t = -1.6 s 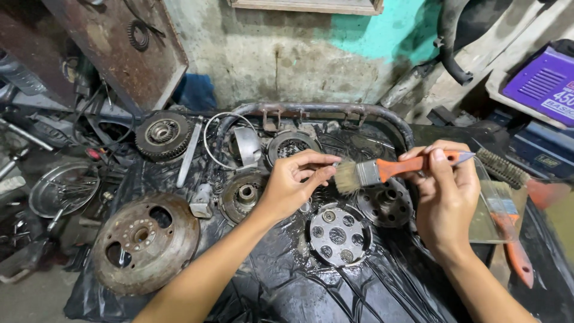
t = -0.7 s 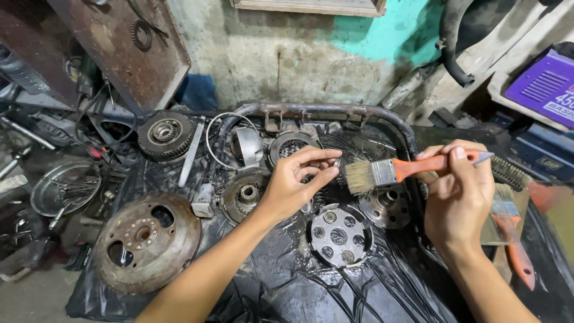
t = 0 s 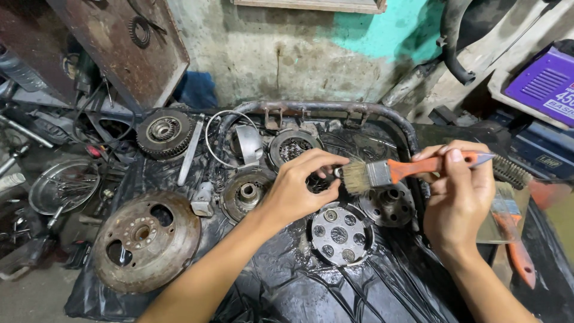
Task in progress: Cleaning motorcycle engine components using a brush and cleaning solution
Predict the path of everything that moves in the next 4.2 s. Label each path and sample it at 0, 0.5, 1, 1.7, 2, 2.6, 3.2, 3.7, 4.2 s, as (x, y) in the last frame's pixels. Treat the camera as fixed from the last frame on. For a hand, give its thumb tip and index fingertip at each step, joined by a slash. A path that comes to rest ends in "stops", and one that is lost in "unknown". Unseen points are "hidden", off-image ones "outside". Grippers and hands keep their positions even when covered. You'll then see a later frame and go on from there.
left hand: (338, 183)/(347, 163) (343, 181)/(340, 145) (335, 168)/(341, 158) (341, 176)/(345, 158) (340, 173)/(343, 156) stops

